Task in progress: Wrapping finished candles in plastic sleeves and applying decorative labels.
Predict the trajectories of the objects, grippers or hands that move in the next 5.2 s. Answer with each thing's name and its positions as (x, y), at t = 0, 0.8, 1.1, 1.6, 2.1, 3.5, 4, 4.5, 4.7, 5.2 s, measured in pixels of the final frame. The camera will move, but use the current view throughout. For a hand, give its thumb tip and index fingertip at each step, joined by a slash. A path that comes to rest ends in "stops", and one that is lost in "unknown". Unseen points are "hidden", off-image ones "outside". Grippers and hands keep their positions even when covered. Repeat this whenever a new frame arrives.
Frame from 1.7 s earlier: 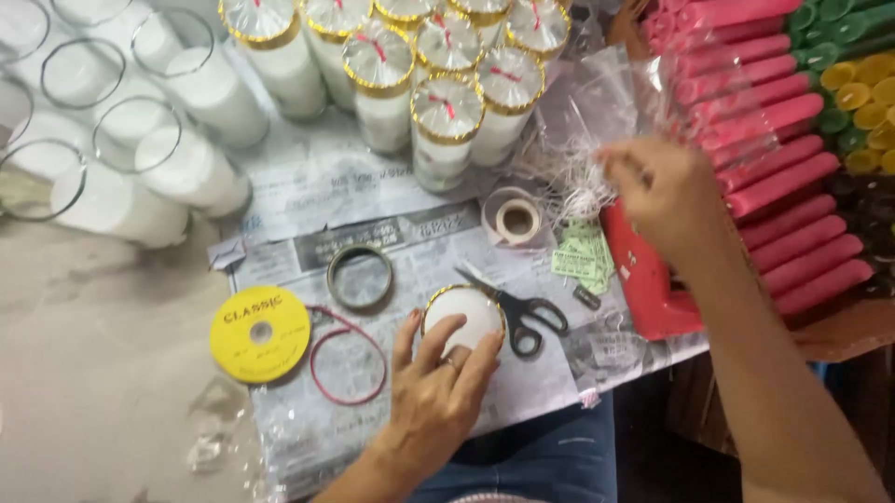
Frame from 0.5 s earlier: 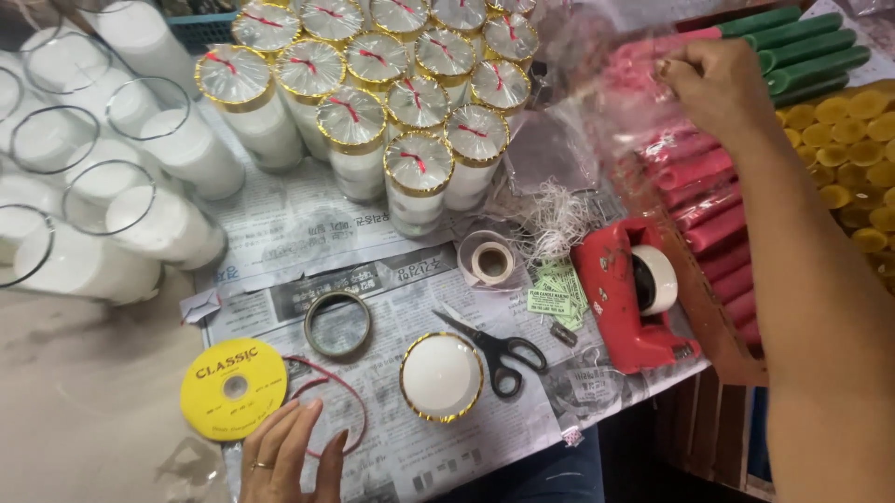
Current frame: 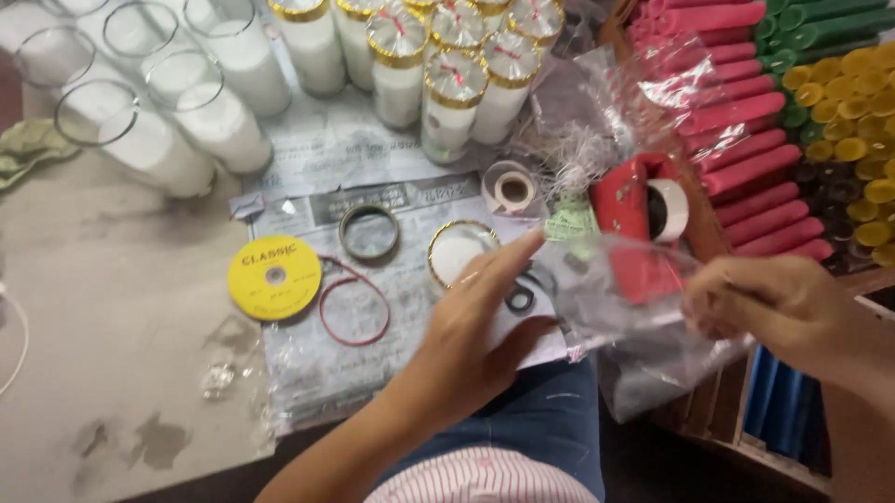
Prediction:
white glass candle with gold rim: (463, 257) (463, 257) (463, 257) (463, 257) (463, 257) (499, 272) (505, 280) (453, 263) stops
clear plastic sleeve: (622, 291) (557, 371) (550, 367) (530, 355) (500, 354) (395, 284) (457, 277) (439, 274) (461, 272) (471, 244)
left hand: (548, 321)/(531, 240) (519, 377)/(506, 391) (519, 352)/(523, 349) (510, 380)/(501, 392) (484, 394)/(479, 386) (348, 313)/(372, 284) (467, 309)/(458, 277) (432, 291)/(444, 243) (426, 286)/(417, 256) (421, 229)/(414, 195)
right hand: (710, 293)/(690, 317) (583, 373)/(600, 359) (573, 361)/(567, 361) (573, 346)/(567, 337) (526, 375)/(536, 354) (507, 294)/(541, 227) (517, 304)/(569, 258) (444, 297)/(466, 214) (520, 243)/(507, 210) (527, 229)/(521, 216)

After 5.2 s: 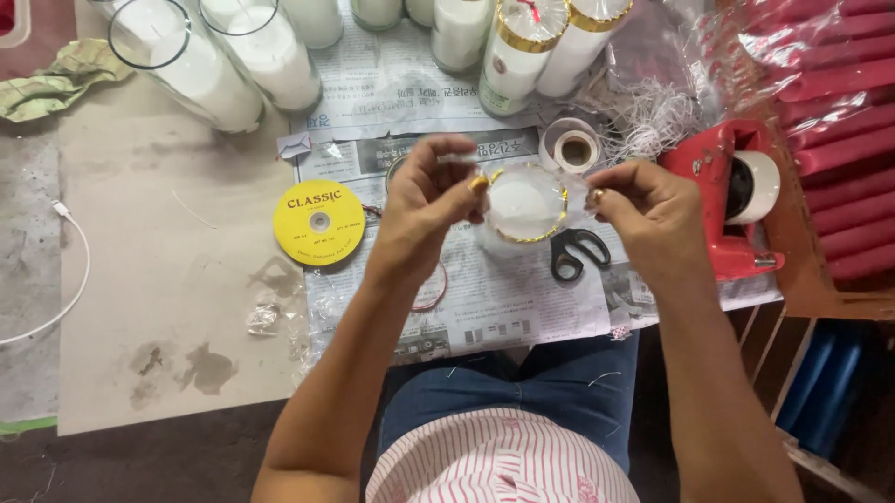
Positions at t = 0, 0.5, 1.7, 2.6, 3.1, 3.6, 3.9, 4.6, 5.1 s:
white glass candle with gold rim: (523, 214) (523, 214) (529, 245) (503, 238) (503, 242) (503, 242) (503, 242) (510, 241) (511, 240)
clear plastic sleeve: (531, 205) (533, 224) (531, 237) (493, 237) (488, 239) (490, 243) (489, 244) (504, 240) (504, 240)
left hand: (480, 183)/(475, 145) (478, 169)/(485, 120) (557, 179)/(550, 199) (386, 199)/(400, 217) (372, 276)/(373, 248) (388, 212)/(368, 226) (352, 205)/(334, 183) (466, 256)/(468, 223) (472, 228)/(461, 237)
right hand: (595, 194)/(590, 178) (768, 149)/(788, 127) (554, 264)/(554, 237) (614, 226)/(613, 231) (616, 228)/(617, 235) (614, 229)/(621, 234) (615, 230)/(622, 236) (555, 253)/(557, 216) (566, 228)/(566, 227)

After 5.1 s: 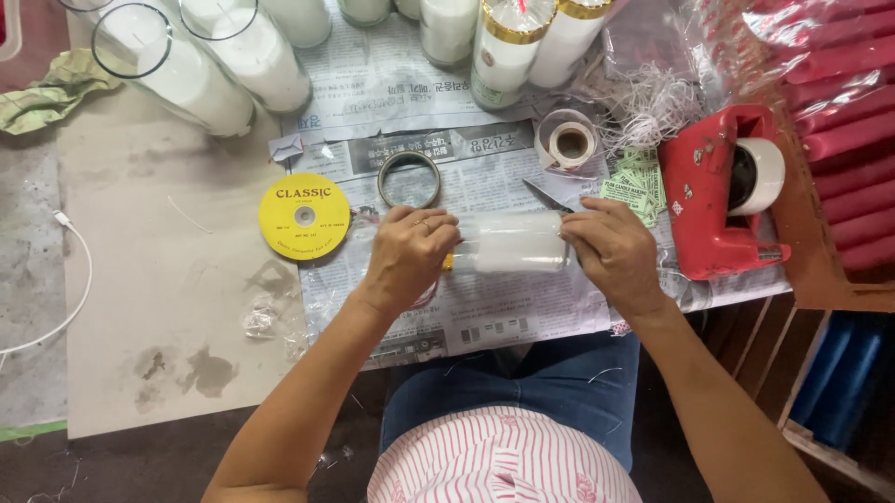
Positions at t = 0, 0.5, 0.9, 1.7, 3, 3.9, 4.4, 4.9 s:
left hand: (464, 232)/(453, 241) (475, 244)/(461, 251) (467, 241)/(457, 247) (464, 234)/(479, 234) (465, 276)/(473, 229) stops
right hand: (560, 229)/(560, 228) (559, 254)/(564, 224) (572, 242)/(577, 237) (584, 230)/(587, 239) (747, 284)/(748, 282) (545, 202)/(557, 175) (812, 215)/(810, 216) (796, 251)/(803, 246)

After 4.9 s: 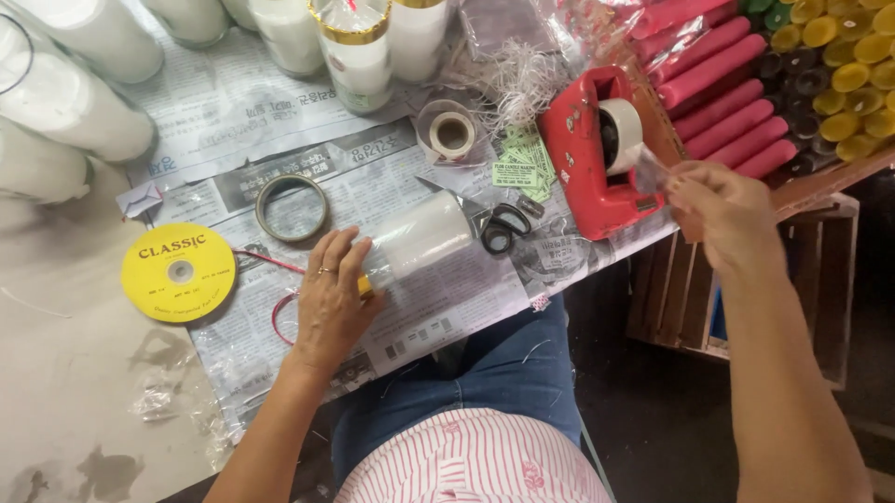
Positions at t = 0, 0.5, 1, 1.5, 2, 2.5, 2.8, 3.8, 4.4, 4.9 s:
white glass candle with gold rim: (413, 243) (411, 245) (396, 245) (401, 251) (417, 249) (435, 212) (413, 232) (400, 230) (415, 221) (415, 221)
clear plastic sleeve: (406, 246) (404, 248) (387, 251) (394, 253) (411, 253) (434, 216) (413, 235) (400, 235) (415, 229) (415, 228)
left hand: (370, 282)/(366, 244) (377, 288)/(367, 242) (380, 294)/(346, 243) (376, 292)/(316, 238) (423, 240)/(411, 216) (426, 264)/(389, 191) (414, 280)/(365, 200) (419, 233)/(417, 190) (422, 223)/(422, 199) (424, 222)/(409, 204)
right hand: (668, 193)/(673, 187) (593, 255)/(589, 258) (367, 273)/(357, 258) (348, 233)/(359, 209) (421, 279)/(420, 278) (418, 269)/(453, 207) (406, 276)/(438, 201) (420, 221)/(404, 215) (637, 185)/(633, 185) (647, 226)/(648, 229)

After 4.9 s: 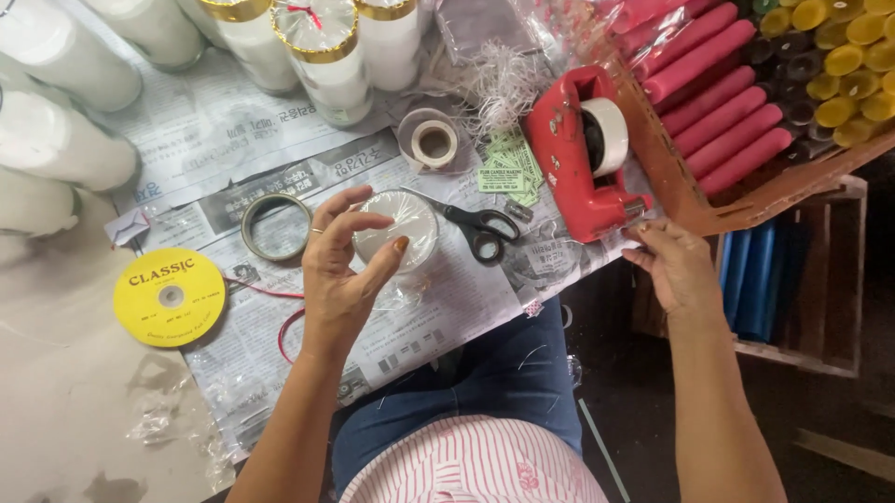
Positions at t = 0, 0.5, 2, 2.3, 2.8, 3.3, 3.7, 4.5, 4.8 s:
white glass candle with gold rim: (396, 242) (396, 244) (399, 242) (399, 240) (395, 246) (401, 239) (420, 248) (409, 247) (413, 253)
left hand: (404, 242)/(388, 225) (394, 241)/(382, 229) (386, 231)/(383, 231) (385, 230)/(385, 230) (325, 242)/(328, 199) (370, 298)/(387, 290) (364, 254)/(441, 252) (408, 307)/(362, 206) (392, 252)/(394, 238)
right hand: (640, 227)/(641, 229) (450, 265)/(442, 249) (670, 191)/(672, 194) (620, 235)/(620, 235) (421, 254)/(411, 248) (383, 257)/(368, 175) (346, 216)/(352, 225) (394, 286)/(405, 184) (385, 302)/(362, 202)

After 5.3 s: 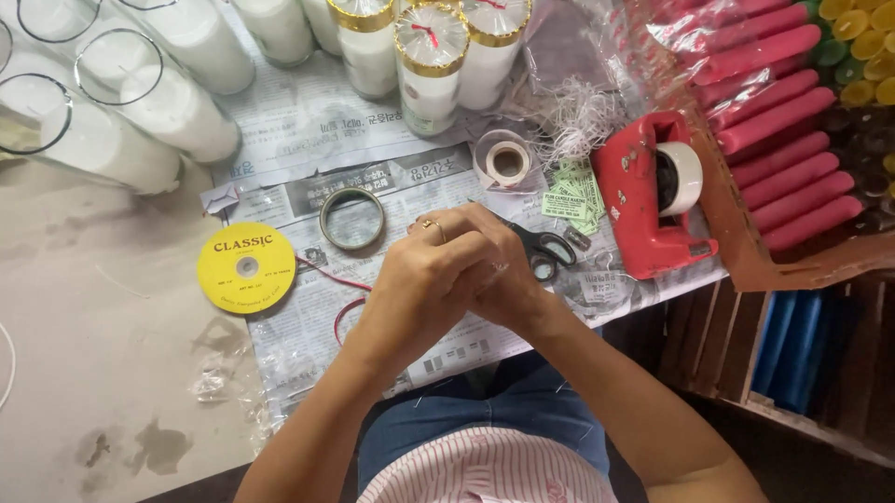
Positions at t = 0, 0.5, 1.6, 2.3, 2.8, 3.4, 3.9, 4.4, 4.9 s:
white glass candle with gold rim: (475, 277) (462, 263) stops
clear plastic sleeve: (478, 268) (458, 263) (458, 263) (458, 263) (460, 252) (481, 256) (465, 254) (465, 259) (480, 254)
short white string tie: hidden (557, 146) (493, 110) (521, 148) hidden hidden hidden hidden hidden
left hand: (490, 259)/(497, 262) (521, 143)/(526, 137) (480, 118)/(471, 135) (501, 156)/(515, 137) (471, 308)/(452, 196) (477, 252)/(478, 248) (460, 298)/(456, 196) (496, 266)/(485, 258) (486, 254)/(485, 259)
right hand: (423, 261)/(437, 241) (576, 155)/(568, 139) (567, 12)/(559, 23) (532, 167)/(523, 204) (454, 309)/(476, 234) (461, 279)/(476, 279) (470, 265)/(461, 262) (479, 259)/(466, 262) (494, 255)/(486, 249)

